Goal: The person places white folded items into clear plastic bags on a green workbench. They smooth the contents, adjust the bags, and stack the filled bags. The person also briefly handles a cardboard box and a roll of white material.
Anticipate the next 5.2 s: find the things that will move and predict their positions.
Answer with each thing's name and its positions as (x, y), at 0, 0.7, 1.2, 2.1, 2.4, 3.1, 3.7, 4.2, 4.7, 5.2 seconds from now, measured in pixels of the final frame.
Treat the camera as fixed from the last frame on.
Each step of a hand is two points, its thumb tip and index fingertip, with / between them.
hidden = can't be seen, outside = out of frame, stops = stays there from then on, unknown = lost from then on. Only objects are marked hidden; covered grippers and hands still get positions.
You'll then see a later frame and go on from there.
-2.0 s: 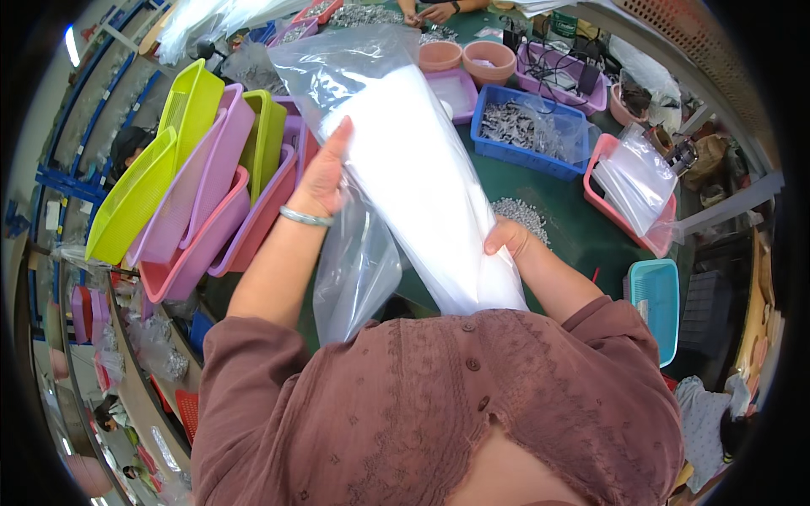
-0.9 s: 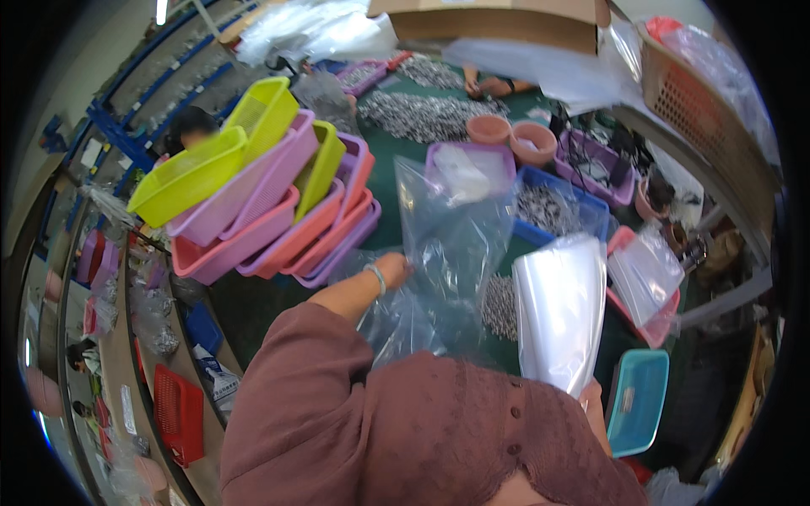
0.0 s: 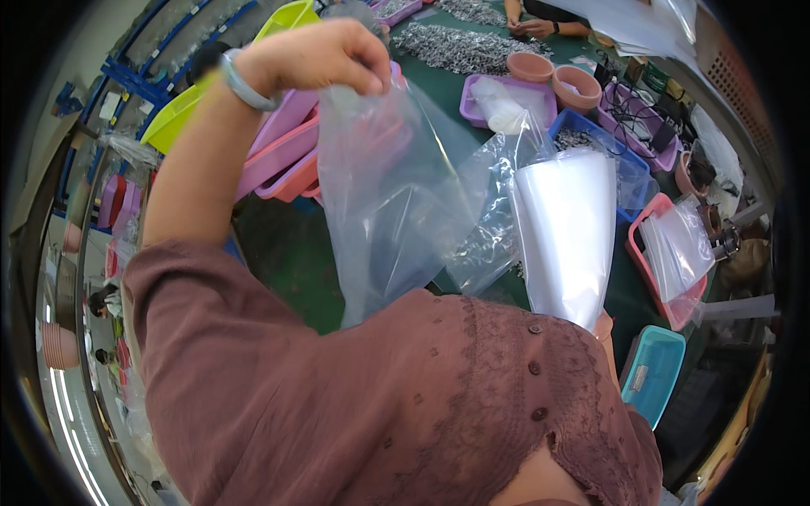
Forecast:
large folded stack of glossy plastic bags: (567, 238) (612, 251) (595, 242) (614, 252) (592, 239) (545, 244) (563, 189) (529, 158) (507, 183) (473, 177)
large clear plastic bag: (390, 196) (503, 148) (447, 213) (492, 85) (478, 139) (553, 162) (565, 177) (564, 216) (538, 206) (505, 186)
left hand: (373, 90)/(377, 88) (459, 194)/(479, 194) (405, 194)/(434, 163) outside (539, 104)/(528, 101) (584, 140)/(558, 122) (594, 350)/(597, 342) (498, 310)/(529, 260) (482, 180)/(489, 175) (445, 195)/(467, 193)
right hand: (597, 339)/(583, 297) (605, 352)/(595, 303) (577, 307)/(554, 256) (609, 363)/(605, 299) (600, 355)/(587, 293) (584, 344)/(558, 294) (525, 273)/(505, 218) (504, 238)/(490, 194) (516, 221)/(507, 185) (503, 188)/(508, 179)

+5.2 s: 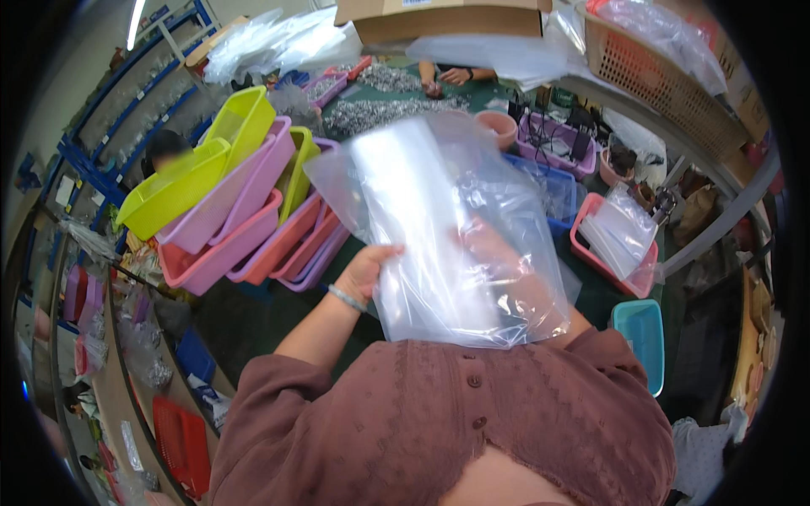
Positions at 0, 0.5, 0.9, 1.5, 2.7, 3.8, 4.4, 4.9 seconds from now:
large folded stack of glossy plastic bags: (420, 230) (417, 224) (408, 214) (390, 204) (337, 189) (297, 117) (288, 136) (297, 110)
large clear plastic bag: (449, 230) (433, 220) (427, 210) (402, 200) (324, 183) (285, 112) (274, 134) (283, 109)
brown cardboard box with barcode: (443, 18) (443, 18) (443, 18) (443, 18) (443, 18) (443, 18) outside outside
left hand: (400, 249)/(419, 245) (395, 252)/(414, 247) (392, 246)/(414, 234) (369, 226)/(391, 205) (265, 206)/(299, 179) (228, 161)/(248, 144) (223, 168)/(236, 153) (245, 115)/(270, 99)
right hand: (448, 233)/(450, 225) (442, 229)/(443, 210) (436, 209)/(440, 198) (566, 227)/(550, 214) (392, 144)/(338, 156) (370, 32)/outside outside outside

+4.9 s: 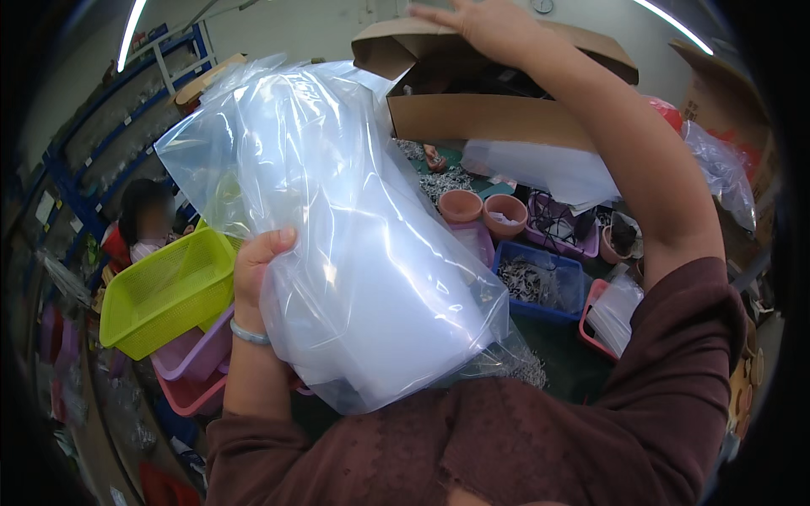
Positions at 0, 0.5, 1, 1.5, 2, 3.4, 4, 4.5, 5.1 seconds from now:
large folded stack of glossy plastic bags: (354, 234) (362, 234) (336, 204) (360, 116) (430, 103) (436, 142) (434, 132) stops
large clear plastic bag: (335, 230) (347, 231) (324, 198) (349, 105) (427, 93) (424, 138) (421, 129) stops
brown cardboard box with barcode: (494, 89) (501, 93) (501, 76) (519, 58) (526, 54) (500, 66) (505, 77) stops
left hand: (285, 236)/(314, 207) (294, 235)/(321, 207) (234, 184)/(258, 179) (296, 75)/(306, 78) (401, 71)/(409, 75) (405, 78)/(404, 76) (397, 63)/(401, 63) (400, 116)/(402, 102) (340, 114)/(349, 107)
right hand: (473, 33)/(457, 24) (461, 101)/(460, 95) (460, 70)/(455, 56) (487, 38)/(480, 19) (495, 30)/(501, 17) (466, 70)/(464, 58) (519, 113)/(502, 97) (538, 165)/(532, 148) (462, 168)/(448, 153)

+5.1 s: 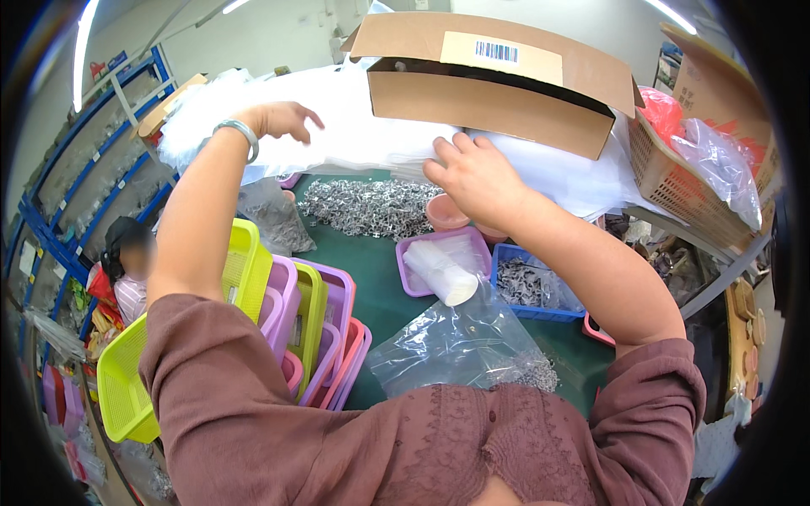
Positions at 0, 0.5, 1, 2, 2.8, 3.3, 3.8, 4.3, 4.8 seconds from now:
clear plastic bag: (456, 344) (456, 344) (459, 356) (449, 391) stops
roll of small white bags: (440, 272) (440, 272) (440, 272) (445, 265) (499, 313) (464, 337) (462, 343) (466, 337) (468, 324)
small clear plastic wrapper: hidden hidden hidden hidden hidden hidden (481, 401) (483, 387) (496, 385)
left hand: (311, 138)/(319, 127) (363, 112)/(363, 104) (348, 160)/(353, 159) (461, 288)/(443, 275) (492, 363)/(477, 308) (424, 308)/(477, 290) (434, 311)/(466, 301) (422, 306)/(461, 295) (451, 326)/(477, 305)
right hand: (457, 189)/(440, 174) (484, 220)/(465, 192) (525, 324)/(526, 318) (466, 291)/(472, 281) (505, 351)/(510, 308) (482, 358)/(480, 316) (472, 361)/(482, 341) (492, 407)/(485, 323) (489, 382)/(500, 333)

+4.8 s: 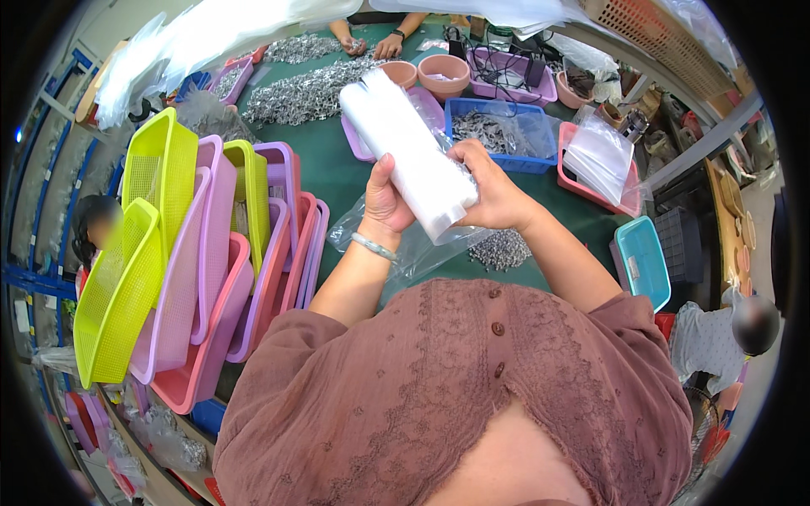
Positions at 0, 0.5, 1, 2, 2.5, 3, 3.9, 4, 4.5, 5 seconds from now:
roll of small white bags: (408, 152) (393, 135) (392, 132) (361, 142) (396, 168) (435, 176) (455, 175) (460, 180) (432, 175) (424, 151)
small clear plastic wrapper: (445, 200) (452, 196) (434, 204) (581, 171) (594, 203) (601, 225) stops
left hand: (387, 156)/(420, 138) (383, 145)/(407, 124) (389, 151)/(416, 127) (328, 150)/(356, 121) (372, 182)/(406, 160) (399, 178)/(446, 158) (436, 195)/(446, 171) (431, 198)/(448, 179) (427, 171)/(456, 167) (419, 150)/(441, 138)
right hand: (451, 221)/(450, 160) (463, 202)/(446, 138) (457, 192)/(448, 182) (577, 185)/(582, 173) (544, 203)/(554, 180) (453, 199)/(435, 166) (469, 182)/(466, 146) (475, 173)/(463, 146) (481, 150)/(458, 139) (461, 225)/(467, 133)

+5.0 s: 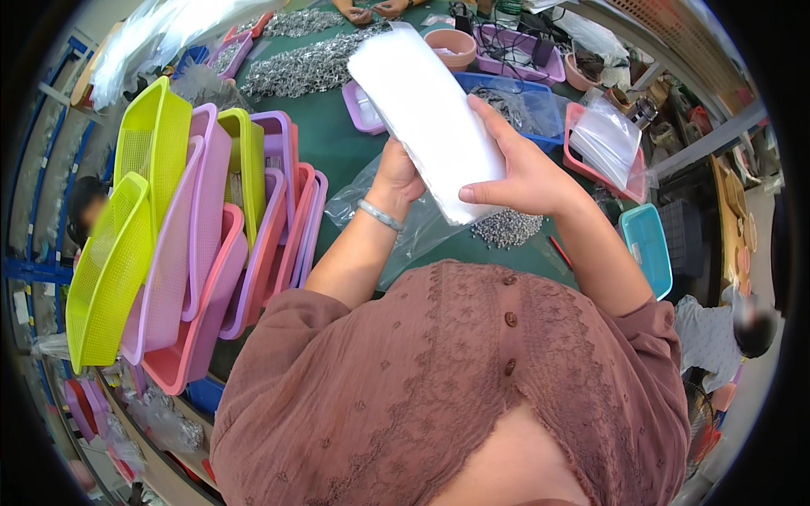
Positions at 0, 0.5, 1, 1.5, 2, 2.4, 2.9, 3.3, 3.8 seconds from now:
roll of small white bags: (428, 120) (422, 115) (412, 103) (414, 97) (411, 92) (412, 94) (431, 94) (446, 112) (474, 118)
left hand: (423, 119)/(446, 109) (404, 92)/(441, 84) (395, 86)/(438, 69) (383, 77)/(435, 61) (370, 68)/(427, 52) (370, 62)/(428, 47) (371, 80)/(427, 68) (355, 118)/(403, 106) (335, 152)/(384, 123)
right hand: (466, 196)/(474, 102) (499, 190)/(483, 92) (471, 185)/(476, 86) (483, 172)/(488, 85) (507, 102)/(500, 59) (495, 107)/(509, 49) (541, 65)/(523, 56) (562, 80)/(545, 71) (569, 94)/(550, 83)

